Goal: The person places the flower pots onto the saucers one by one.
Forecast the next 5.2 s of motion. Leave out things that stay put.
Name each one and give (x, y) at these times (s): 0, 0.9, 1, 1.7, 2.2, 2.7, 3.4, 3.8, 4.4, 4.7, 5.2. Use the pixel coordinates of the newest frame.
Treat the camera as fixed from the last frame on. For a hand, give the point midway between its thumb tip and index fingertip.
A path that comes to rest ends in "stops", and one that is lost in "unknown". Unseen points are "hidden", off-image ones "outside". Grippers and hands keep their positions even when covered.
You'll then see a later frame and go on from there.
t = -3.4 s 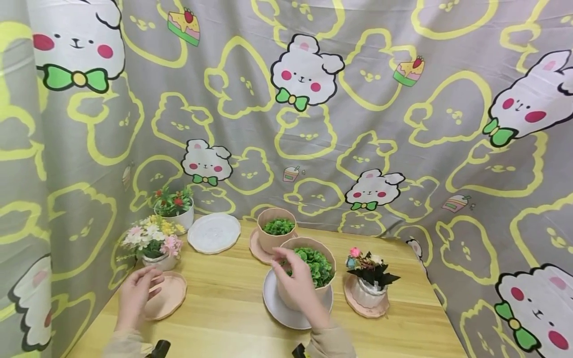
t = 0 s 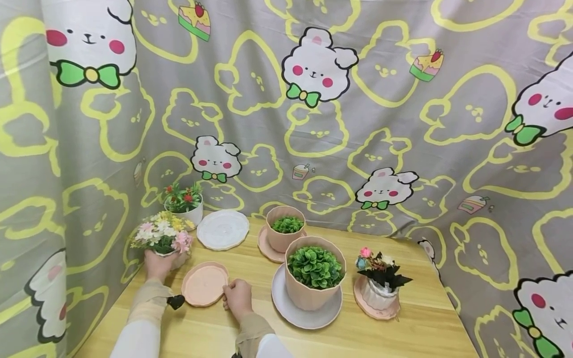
pink saucer: (205, 284) (205, 285) (204, 285) (206, 290) (206, 290) (206, 291) (204, 290) (198, 284) (172, 278) (161, 277) (157, 280)
white ribbed pot with pastel flowers: (165, 243) (177, 243) (181, 248) (201, 268) (202, 268) (203, 269) (202, 269) (195, 264) (167, 258) (155, 259) (153, 258)
left hand: (163, 250) (177, 250) (181, 254) (199, 276) (199, 279) (183, 285) (180, 292) (172, 291) (147, 291) (139, 292) (148, 291)

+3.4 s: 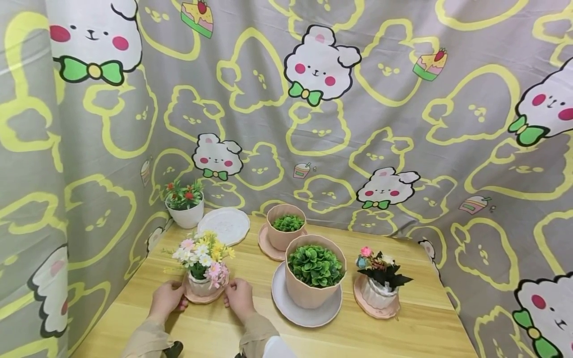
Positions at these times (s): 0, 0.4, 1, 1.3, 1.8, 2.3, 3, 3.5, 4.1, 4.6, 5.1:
pink saucer: (204, 287) (198, 281) (173, 275) (162, 274) (157, 276) stops
white ribbed pot with pastel flowers: (202, 266) (195, 262) (168, 256) (155, 256) stops
white scalloped saucer: (224, 227) (224, 227) (224, 227) (224, 227) (224, 227) (224, 227) (224, 227) (224, 227) (223, 227) (222, 231) (224, 241)
left hand: (180, 289) (173, 288) (147, 288) (140, 289) (148, 288) (186, 269) (201, 223) (205, 232) (204, 250) (206, 252) (204, 260)
right hand: (223, 291) (223, 290) (223, 291) (223, 291) (224, 289) (237, 277) (243, 266) stops

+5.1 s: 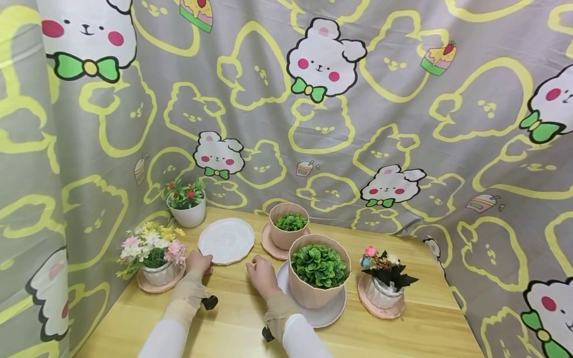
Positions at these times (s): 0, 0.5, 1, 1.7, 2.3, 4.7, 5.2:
white scalloped saucer: (227, 241) (229, 251) (230, 255) stops
left hand: (206, 260) (202, 268) (200, 264) (211, 227) (193, 205) (178, 216) (181, 212)

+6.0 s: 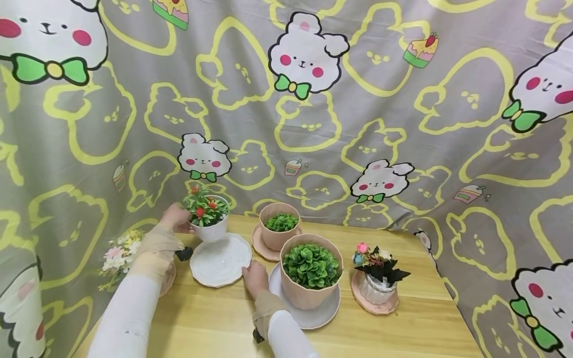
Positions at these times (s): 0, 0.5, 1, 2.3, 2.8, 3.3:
white pot with red flowers: (208, 215) (217, 237) (218, 242) stops
left hand: (189, 219) (198, 240) (197, 246) (197, 223) (203, 216) unknown
right hand: (244, 272) (244, 272) (244, 273) (239, 243) (323, 213) unknown

